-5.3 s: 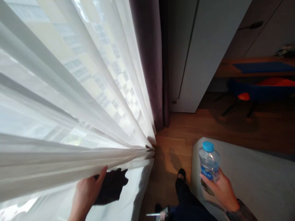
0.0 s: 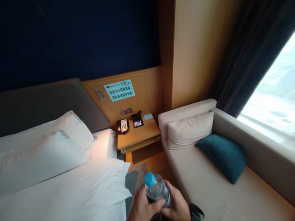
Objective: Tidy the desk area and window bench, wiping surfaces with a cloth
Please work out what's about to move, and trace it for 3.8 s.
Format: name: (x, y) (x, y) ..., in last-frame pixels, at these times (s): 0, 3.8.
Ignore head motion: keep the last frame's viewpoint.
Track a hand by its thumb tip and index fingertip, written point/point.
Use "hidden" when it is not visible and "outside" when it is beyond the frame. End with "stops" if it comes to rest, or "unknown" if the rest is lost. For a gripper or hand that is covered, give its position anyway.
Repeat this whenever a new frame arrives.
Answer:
left hand: (160, 200)/(158, 187) (196, 148)/(195, 146)

